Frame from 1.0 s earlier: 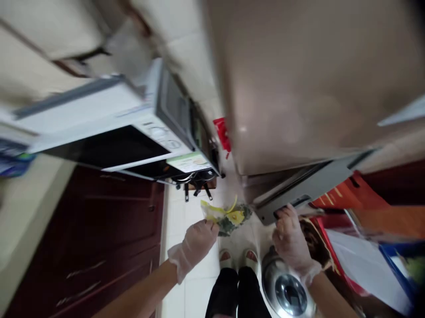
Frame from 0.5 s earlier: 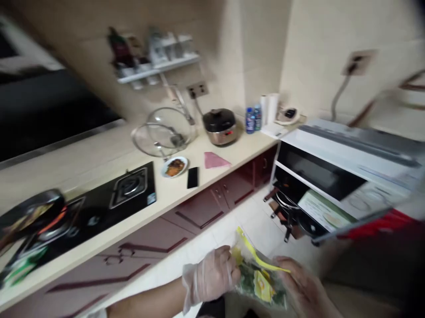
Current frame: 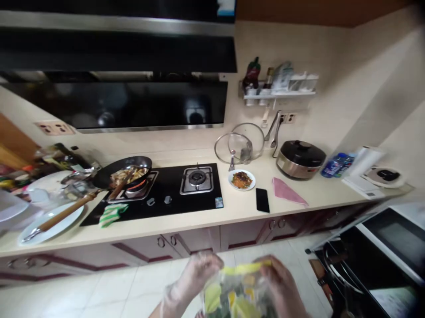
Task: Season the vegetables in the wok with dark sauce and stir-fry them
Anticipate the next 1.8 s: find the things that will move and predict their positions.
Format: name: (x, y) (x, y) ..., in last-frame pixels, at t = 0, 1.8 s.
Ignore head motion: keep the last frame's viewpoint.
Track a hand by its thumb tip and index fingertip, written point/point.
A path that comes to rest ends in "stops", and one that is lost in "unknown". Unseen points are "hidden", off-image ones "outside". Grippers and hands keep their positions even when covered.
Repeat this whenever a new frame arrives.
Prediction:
clear zip bag with yellow seal: (238, 292) (227, 191)
right hand: (261, 262)/(256, 273) (240, 184)/(240, 186)

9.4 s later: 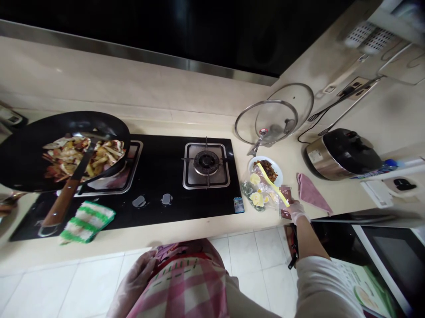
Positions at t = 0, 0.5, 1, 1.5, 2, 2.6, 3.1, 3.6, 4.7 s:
clear zip bag with yellow seal: (264, 190) (251, 186) stops
metal spatula with wooden handle: (72, 184) (72, 184) (72, 184) (31, 159) (90, 148) (18, 151) (8, 128) outside (84, 138)
black wok with wooden handle: (65, 152) (65, 152) (65, 152) (43, 153) (32, 152) (19, 153) outside outside outside

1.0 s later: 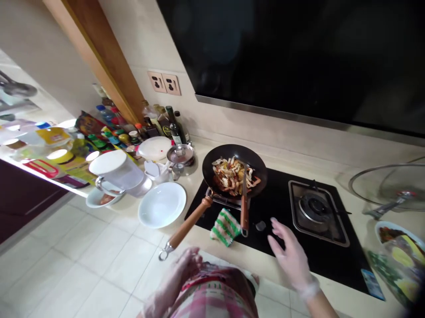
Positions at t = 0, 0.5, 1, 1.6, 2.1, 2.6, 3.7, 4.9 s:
metal spatula with wooden handle: (244, 200) (257, 180) (262, 175) (270, 178) (272, 165) (275, 152) (273, 171) (236, 212)
black wok with wooden handle: (234, 173) (230, 170) (228, 169) (229, 169) (225, 168) (225, 165) (225, 165) (223, 168)
left hand: (187, 242)/(194, 246) (189, 226)/(196, 231) (194, 226)/(200, 233) (194, 226)/(201, 233) (195, 225)/(201, 233) (248, 239)/(253, 229) unknown
right hand: (276, 237)/(275, 221) (255, 195)/(250, 188) (273, 169)/(272, 173) (281, 187)/(277, 180) unknown

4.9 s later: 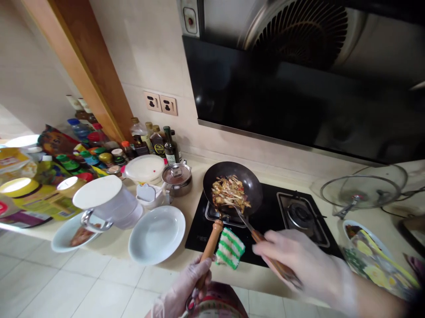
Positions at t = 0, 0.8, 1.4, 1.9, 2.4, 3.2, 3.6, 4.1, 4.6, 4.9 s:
metal spatula with wooden handle: (255, 234) (268, 212) (275, 199) (276, 215) (281, 200) (249, 198) (259, 226) (274, 174) (275, 189) (282, 196)
left hand: (210, 254)/(213, 261) (211, 253)/(214, 259) (215, 250)/(212, 259) stops

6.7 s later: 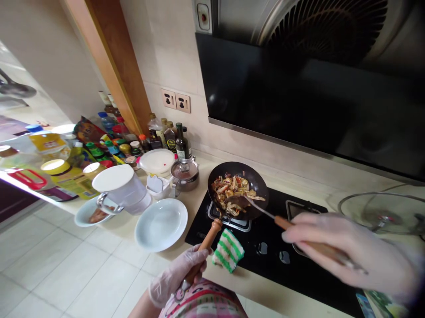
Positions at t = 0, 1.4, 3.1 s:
metal spatula with wooden handle: hidden (285, 205) (289, 230)

